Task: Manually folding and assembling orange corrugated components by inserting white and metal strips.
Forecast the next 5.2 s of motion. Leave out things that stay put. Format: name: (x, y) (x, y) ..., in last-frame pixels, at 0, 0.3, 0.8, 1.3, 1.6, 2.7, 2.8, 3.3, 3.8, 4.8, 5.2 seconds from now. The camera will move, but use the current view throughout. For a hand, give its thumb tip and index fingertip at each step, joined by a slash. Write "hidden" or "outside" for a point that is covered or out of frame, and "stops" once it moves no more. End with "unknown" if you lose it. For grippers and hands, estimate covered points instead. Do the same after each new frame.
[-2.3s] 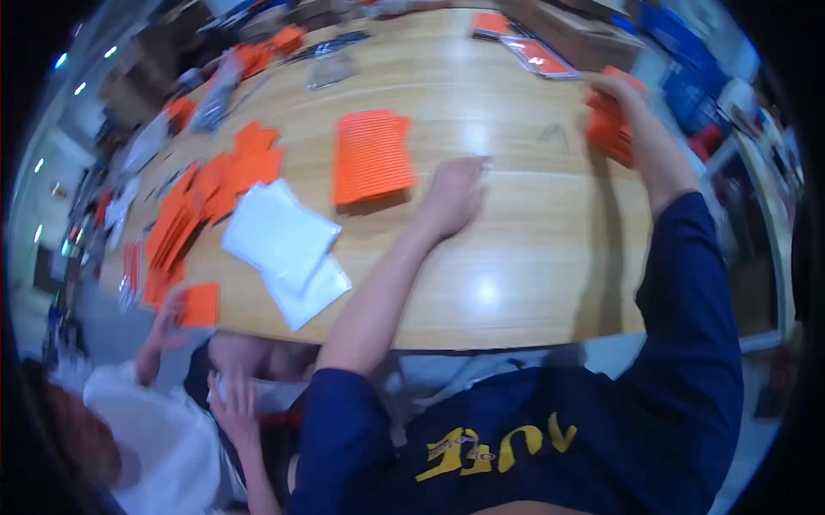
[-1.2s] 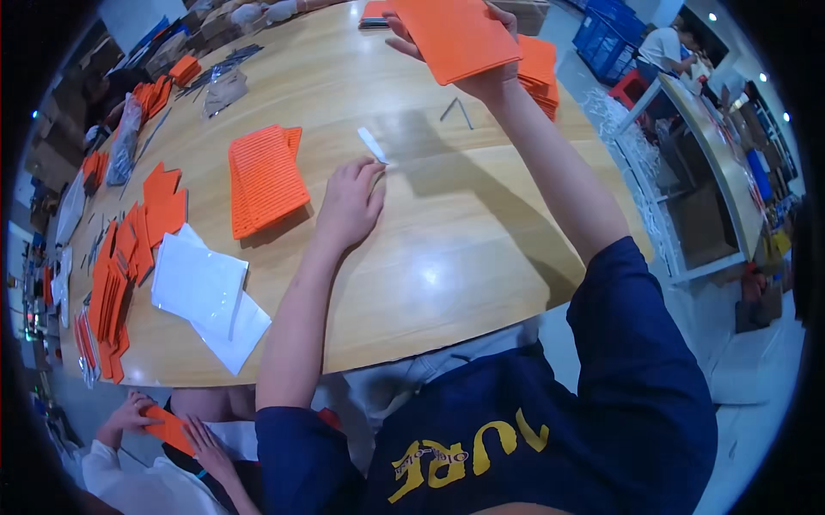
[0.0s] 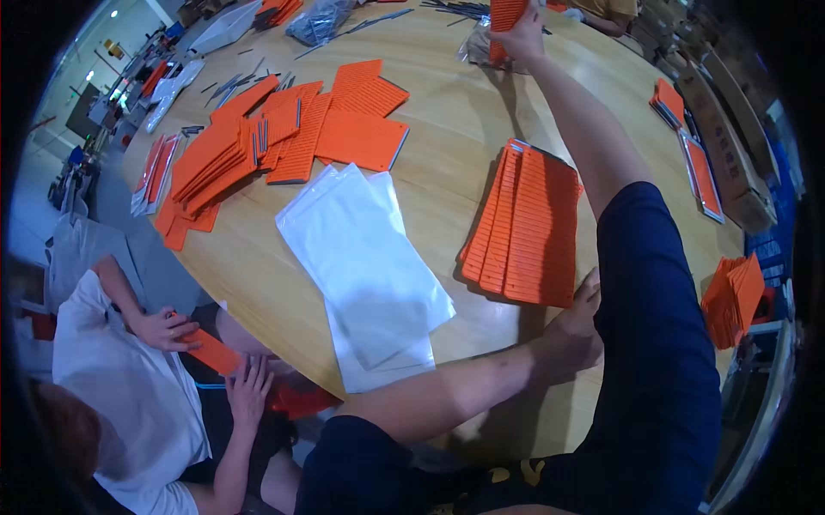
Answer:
orange ribbed pad: (507, 23) (512, 22) (568, 51) (670, 290) (648, 339) (575, 30) (505, 21) (499, 24) (513, 40) (607, 335) (609, 354)
thin metal strip: (695, 313) (695, 313) (695, 313) (695, 313) (695, 313) hidden hidden hidden hidden (683, 291) (700, 356)
left hand: (596, 320)/(614, 297) (612, 332)/(626, 308) (604, 328)/(619, 304) (628, 322)/(634, 270) (641, 336)/(648, 322) (621, 337)/(635, 313) (604, 332)/(619, 310) (614, 338)/(621, 327) (608, 333)/(620, 319) (623, 313)/(619, 305) (626, 331)/(624, 321)
right hand: (493, 33)/outside (498, 30)/outside (597, 42)/(582, 43) (708, 314)/(662, 280) (622, 387)/(586, 388) (609, 22)/(610, 7) (544, 5)/outside (519, 7)/outside (563, 42)/(560, 35) (677, 289)/(681, 285) (690, 345)/(690, 334)

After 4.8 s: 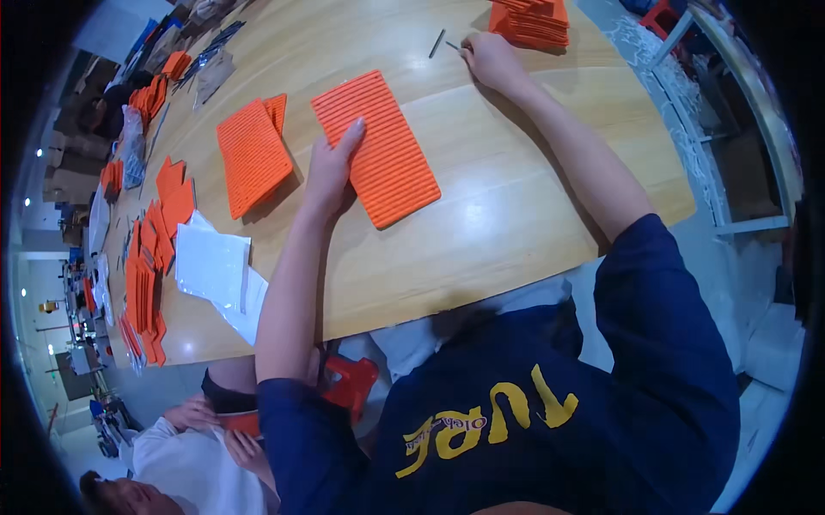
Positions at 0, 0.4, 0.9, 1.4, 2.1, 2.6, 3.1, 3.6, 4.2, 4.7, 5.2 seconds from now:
orange ribbed pad: (378, 148) (381, 158) (396, 192) (385, 195) (386, 179) (392, 183) (405, 194) (405, 202) (407, 210) (413, 219) (429, 223)
thin metal strip: (454, 46) (443, 58) (449, 66) (436, 70) (443, 79) (419, 85) (413, 118) (411, 126) (405, 136) (400, 140) (414, 139)
left hand: (354, 123)/(363, 121) (357, 131)/(365, 126) (380, 145)/(388, 143) (357, 136)/(374, 139) (363, 131)/(372, 136) (373, 136)/(381, 136) (396, 149)/(402, 148) (400, 158)/(404, 159) (413, 169)/(416, 170) (426, 176)/(427, 176) (432, 160)/(425, 155)
right hand: (463, 51)/(469, 46) (460, 66)/(447, 61) (460, 75)/(450, 63) (458, 77)/(443, 68) (458, 82)/(443, 75) (449, 89)/(433, 80) (437, 111)/(431, 113) (437, 122)/(432, 124) (428, 135)/(425, 143) (423, 137)/(420, 144) (430, 133)/(425, 135)

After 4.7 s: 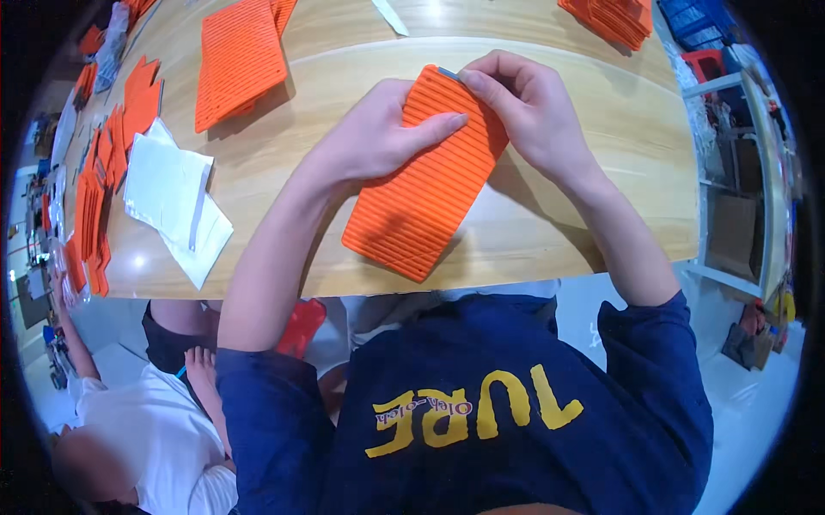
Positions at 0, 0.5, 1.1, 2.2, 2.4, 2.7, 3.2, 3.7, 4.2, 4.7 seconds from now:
orange ribbed pad: (425, 174) (433, 184) (429, 155) (437, 149) (436, 155) (436, 159) (433, 153) (336, 29) (228, 48) (240, 45)
thin metal strip: (450, 75) (475, 79) (445, 51) (447, 54) (444, 60) (444, 65) (447, 58) hidden hidden hidden
left hand: (459, 127)/(455, 127) (468, 111)/(457, 101) (434, 68)/(423, 52) (433, 71)/(413, 53) (428, 74)/(408, 59) (431, 76)/(412, 63) (438, 71)/(423, 54) (312, 5)/outside (272, 20)/(239, 9) (261, 42)/(217, 19)
right hand: (469, 82)/(459, 87) (476, 79)/(466, 80) (472, 75)/(472, 53) (454, 86)/(474, 53) (451, 88)/(471, 60) (454, 90)/(474, 66) (455, 77)/(469, 54) (488, 35)/(489, 22) (426, 77)/(416, 49) (436, 90)/(423, 74)

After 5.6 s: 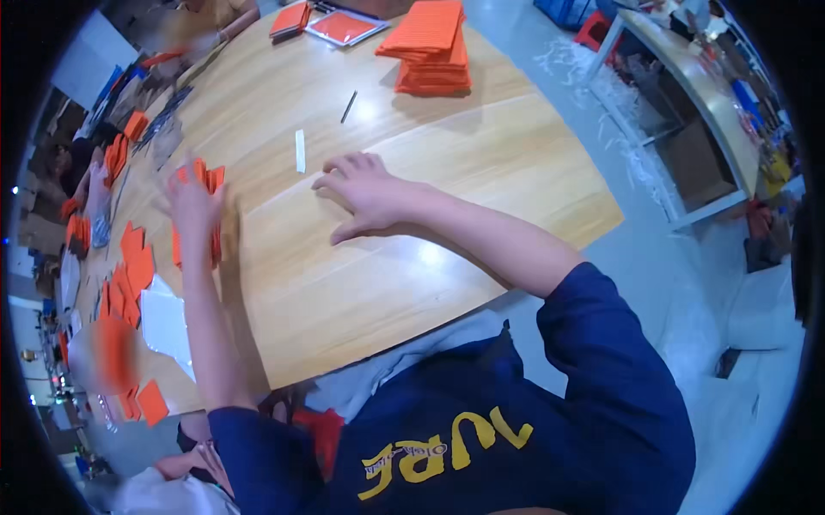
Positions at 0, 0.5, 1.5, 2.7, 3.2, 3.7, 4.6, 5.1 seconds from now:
orange ribbed pad: (423, 28) (423, 28) (310, 139) (174, 131) (186, 80) (172, 131) (278, 113) (351, 68)
left hand: (218, 191)/(188, 155) (279, 189)/(269, 164) (290, 182)/(279, 155) (290, 190)/(289, 176) (300, 177)/(300, 173) (302, 189)/(307, 179) (295, 202)/(297, 211) (308, 200)/(315, 194)
right hand: (345, 224)/(328, 186) (490, 93)/(468, 82) (300, 166)/(303, 150) (163, 116)/(159, 112) (184, 74)/(180, 67) (178, 94)/(181, 89) (275, 114)/(281, 106) (368, 64)/(362, 57)

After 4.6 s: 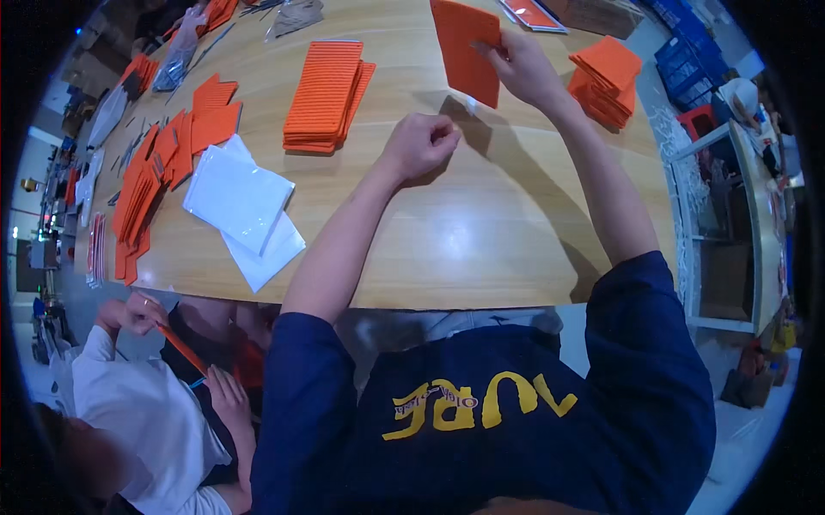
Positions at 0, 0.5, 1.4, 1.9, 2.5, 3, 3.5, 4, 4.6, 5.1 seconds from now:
orange ribbed pad: (467, 49) (562, 59) (441, 143) (460, 166) (462, 182) (468, 184) (471, 212) (469, 212) (469, 214) (470, 222)
thin metal strip: hidden hidden (534, 75) (562, 120) (561, 129) (558, 129) (523, 138) (510, 152) (509, 158) (500, 158)
left hand: (451, 135)/(445, 144) (471, 141)/(474, 139) (431, 103)/(449, 107) (465, 120)/(474, 124) (467, 144)/(467, 140) (473, 152)/(473, 142) (493, 179)/(489, 176) (494, 178)/(489, 177) (494, 182)/(489, 181) (496, 190)/(495, 188)
right hand: (480, 49)/(482, 46) (604, 77)/(591, 64) (525, 72)/(534, 68) (567, 125)/(558, 116) (563, 135)/(563, 115) (558, 136)/(557, 118) (533, 148)/(524, 141) (519, 162)/(509, 153) (518, 167)/(506, 160) (506, 165)/(495, 159)

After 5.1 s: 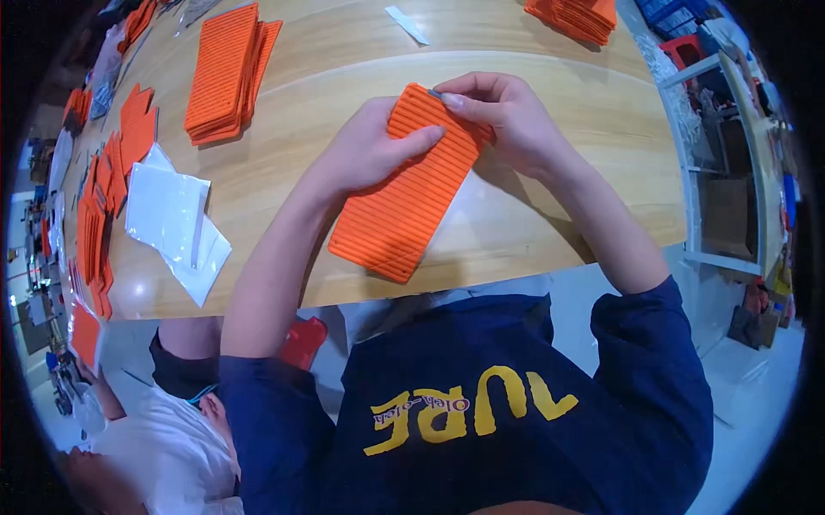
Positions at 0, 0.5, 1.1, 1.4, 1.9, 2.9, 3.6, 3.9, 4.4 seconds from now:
orange ribbed pad: (410, 183) (407, 191) (404, 164) (415, 146) (418, 161) (436, 141) (231, 59) (212, 71) (223, 65)
thin metal strip: (438, 94) (425, 89) (415, 65) (411, 53) (430, 67) (430, 49) (226, 13) (211, 24) (228, 8)
left hand: (437, 136)/(438, 133) (437, 140)/(440, 141) (422, 104)/(424, 94) (406, 75)/(406, 58) (415, 85)/(407, 64) (430, 100)/(417, 67) (260, 67)/(215, 47) (234, 78)/(204, 61) (359, 71)/(343, 41)
right hand: (447, 102)/(432, 97) (437, 96)/(425, 93) (454, 63)/(447, 42) (440, 86)/(442, 53) (436, 98)/(447, 70) (468, 64)/(473, 52) (445, 81)/(435, 54) (426, 99)/(415, 87) outside

